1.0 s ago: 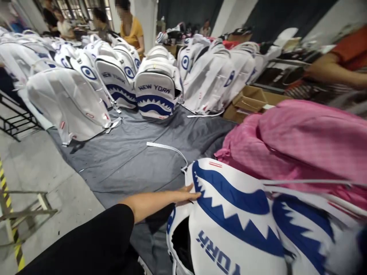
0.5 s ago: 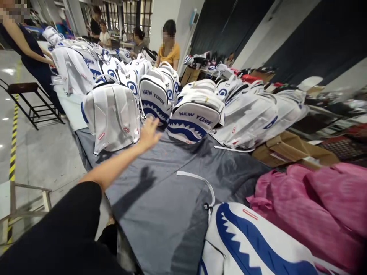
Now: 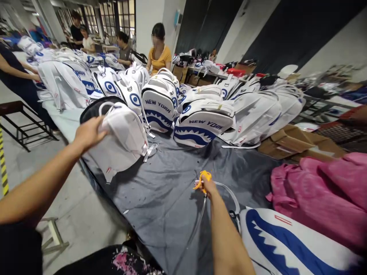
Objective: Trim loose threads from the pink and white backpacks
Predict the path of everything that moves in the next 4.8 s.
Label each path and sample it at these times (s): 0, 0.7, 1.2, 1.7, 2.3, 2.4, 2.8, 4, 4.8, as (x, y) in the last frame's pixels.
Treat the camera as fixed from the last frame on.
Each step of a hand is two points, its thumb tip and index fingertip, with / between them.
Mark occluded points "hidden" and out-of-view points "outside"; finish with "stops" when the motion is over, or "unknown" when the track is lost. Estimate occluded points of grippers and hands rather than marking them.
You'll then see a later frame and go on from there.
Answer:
white and blue shark backpack: (115, 139) (144, 218) (209, 267) (172, 214) (153, 188) (152, 188) (155, 185) (152, 185) (159, 183)
orange air blow gun: (204, 180) (212, 179) (218, 178) (218, 206) (204, 196) (194, 187) (182, 173) (218, 219) (180, 266)
left hand: (106, 135)/(103, 120) (118, 260)/(120, 263) (153, 259)/(144, 257) unknown

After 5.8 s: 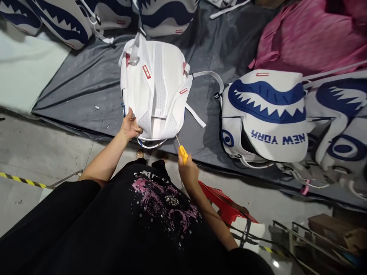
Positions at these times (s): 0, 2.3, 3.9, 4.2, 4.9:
white and blue shark backpack: (154, 90) (174, 82) (188, 85) (186, 79) (195, 78)
orange air blow gun: (183, 154) (218, 160) hidden (212, 123) (193, 120)
left hand: (130, 106)/(144, 112) (180, 135)/(178, 133) (208, 69)/(188, 80) (213, 83)/(191, 93) (215, 82)/(193, 92)
right hand: (180, 157)/(183, 158) (223, 162)/(203, 161) (170, 146)/(173, 144) (207, 126)/(211, 128) unknown

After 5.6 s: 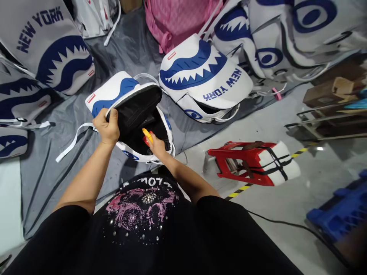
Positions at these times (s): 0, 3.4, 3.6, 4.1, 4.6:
orange air blow gun: (147, 136) (157, 108) (153, 116) (139, 139) (159, 115)
left hand: (117, 108)/(114, 121) (175, 158)/(169, 150) (171, 159)/(169, 152) (172, 163)/(169, 156) (151, 145)/(145, 134)
right hand: (148, 138)/(150, 133) (153, 115)/(160, 109) (158, 119)/(162, 118) (146, 139)/(143, 137) (166, 118)/(165, 116)

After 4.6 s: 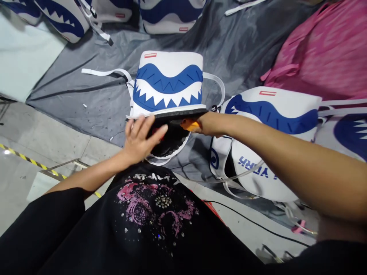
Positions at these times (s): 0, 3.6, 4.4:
white and blue shark backpack: (166, 103) (317, 136) (317, 136)
white and blue shark backpack: (171, 15) (149, 101) (124, 120)
orange air blow gun: (190, 125) (195, 152) (168, 115)
left hand: (156, 138)/(161, 125) (138, 134)/(135, 125) (99, 118)/(108, 122)
right hand: (192, 133)/(194, 130) (200, 153)/(185, 150) (164, 122)/(169, 131)

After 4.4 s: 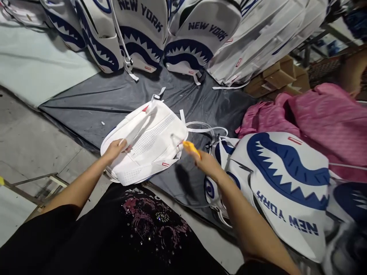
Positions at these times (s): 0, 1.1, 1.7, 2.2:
white and blue shark backpack: (146, 144) (157, 137) stops
orange air blow gun: (192, 149) (182, 132) (164, 150) (203, 149)
left hand: (127, 138)/(129, 142) (130, 135)/(144, 146) (129, 134)/(144, 144) (159, 175)/(163, 156)
right hand: (189, 154)/(190, 162) (181, 123)/(177, 139) (164, 144)/(174, 152) (201, 147)/(210, 156)

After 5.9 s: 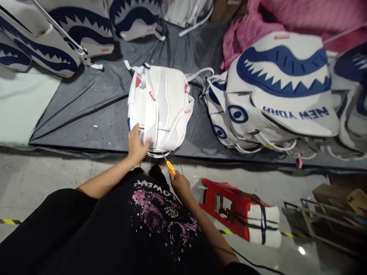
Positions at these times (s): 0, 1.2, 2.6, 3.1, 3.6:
white and blue shark backpack: (161, 108) (146, 117) (166, 103) (156, 100) (165, 93)
orange air blow gun: (171, 168) hidden hidden (188, 121) (168, 136)
left hand: (152, 137)/(149, 128) (156, 160)/(151, 144) (189, 88)/(177, 97) (161, 80)/(158, 95) (188, 88)/(174, 101)

